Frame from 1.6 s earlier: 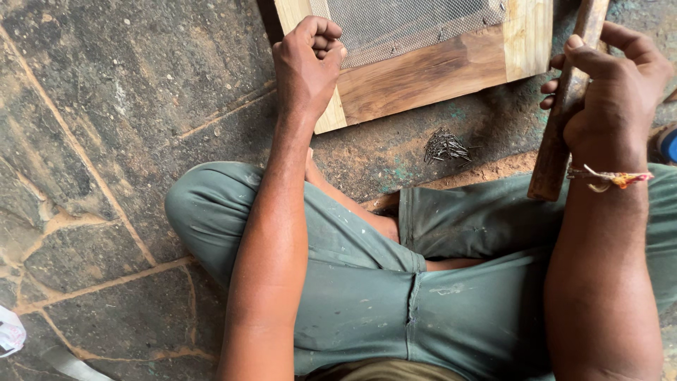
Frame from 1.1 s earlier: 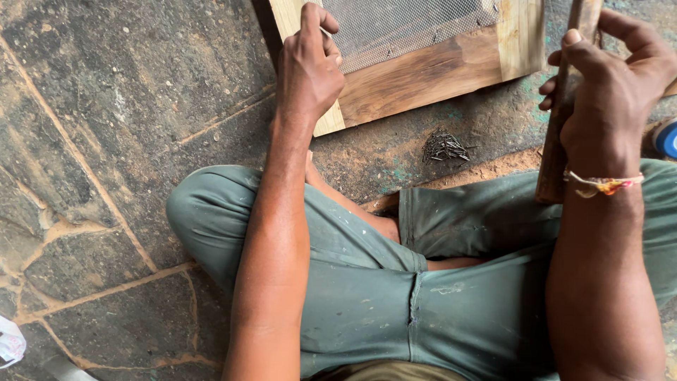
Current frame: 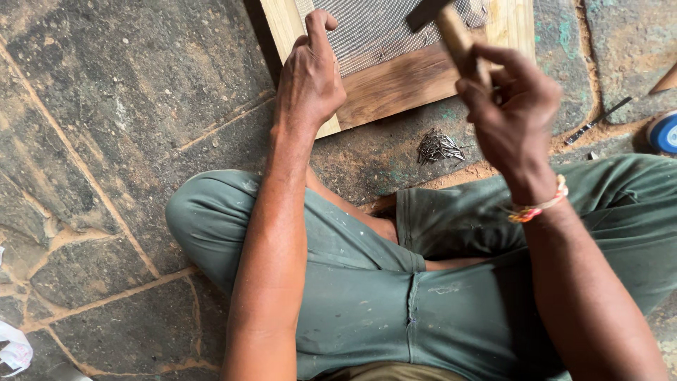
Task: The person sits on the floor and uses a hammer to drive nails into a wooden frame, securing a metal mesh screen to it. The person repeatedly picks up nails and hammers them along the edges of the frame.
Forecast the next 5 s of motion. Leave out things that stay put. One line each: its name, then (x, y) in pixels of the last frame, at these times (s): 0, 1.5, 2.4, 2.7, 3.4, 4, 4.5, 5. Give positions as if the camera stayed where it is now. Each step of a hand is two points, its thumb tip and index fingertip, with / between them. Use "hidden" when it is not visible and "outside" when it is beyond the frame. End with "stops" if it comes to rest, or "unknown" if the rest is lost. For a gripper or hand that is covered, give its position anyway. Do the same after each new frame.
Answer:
hammer with wooden handle: (461, 51) (405, 70) (339, 73) (330, 69) (339, 91) (351, 73) (365, 74) (346, 76)
wooden frame with mesh screen: (397, 42) (397, 42) (364, 23) (370, 22) (375, 25) stops
left hand: (323, 58)/(329, 21) (311, 36)/(273, 3) (311, 11)/(263, 2) (317, 9)/(272, 2) (320, 9)/(273, 4) (312, 8)/(274, 1) (307, 10)/outside (302, 6)/outside
right hand: (464, 72)/(474, 44) (426, 99)/(426, 65) (367, 121)/(373, 74) (360, 111)/(364, 72) (367, 119)/(377, 77) (376, 107)/(386, 69) (389, 110)/(397, 69) (375, 121)/(376, 81)

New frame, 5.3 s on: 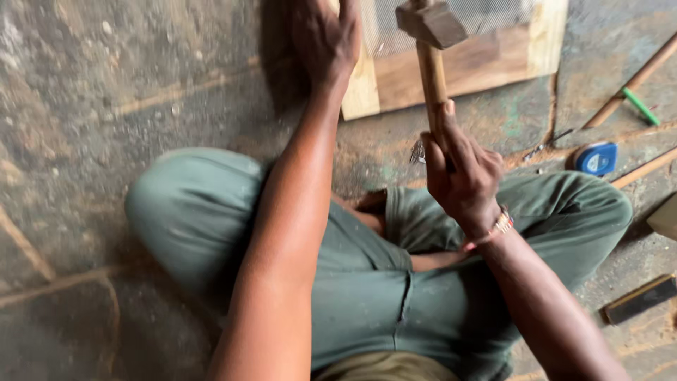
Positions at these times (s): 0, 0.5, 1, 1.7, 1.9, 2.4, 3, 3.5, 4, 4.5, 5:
hammer with wooden handle: (435, 90) (435, 100) (566, 118) (588, 110) (595, 109) (561, 112) stops
wooden frame with mesh screen: (450, 32) (435, 30) outside outside outside outside outside (542, 65) (473, 100) (196, 47) (210, 45)
left hand: outside outside outside outside (424, 71)/(345, 14) (383, 57)/(308, 57) (394, 58)/(380, 43) outside (294, 27)/(299, 24) (160, 78)/(167, 72) (179, 67)/(181, 62)
right hand: (421, 139)/(427, 109) (424, 137)/(429, 107) (540, 116)/(565, 95) (559, 111)/(588, 102) (552, 111)/(591, 105) (524, 93)/(564, 66) (574, 110)/(537, 105) (549, 247)/(563, 228) (630, 228)/(636, 206) (658, 102)/(624, 75) (549, 87)/(575, 69)

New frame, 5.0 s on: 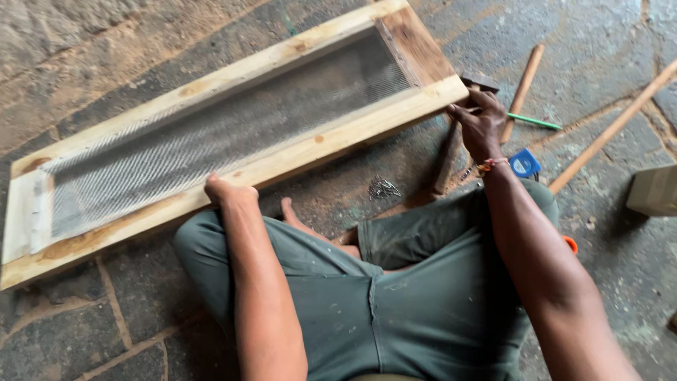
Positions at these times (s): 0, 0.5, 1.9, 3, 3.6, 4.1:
hammer with wooden handle: (453, 140) (453, 140) (453, 140) (453, 140) (453, 140) (453, 120)
small metal nail: hidden hidden hidden (385, 135) (340, 120) (343, 120)
left hand: (224, 160)/(226, 159) (374, 151)/(373, 147) (392, 158)/(387, 160) (373, 130)/(372, 140) (346, 118)/(341, 125) (347, 120)/(343, 126)
right hand: (448, 107)/(460, 92) (437, 108)/(442, 98) (426, 118)/(424, 113) (395, 135)/(393, 132) (424, 111)/(426, 109) (449, 128)/(466, 127)

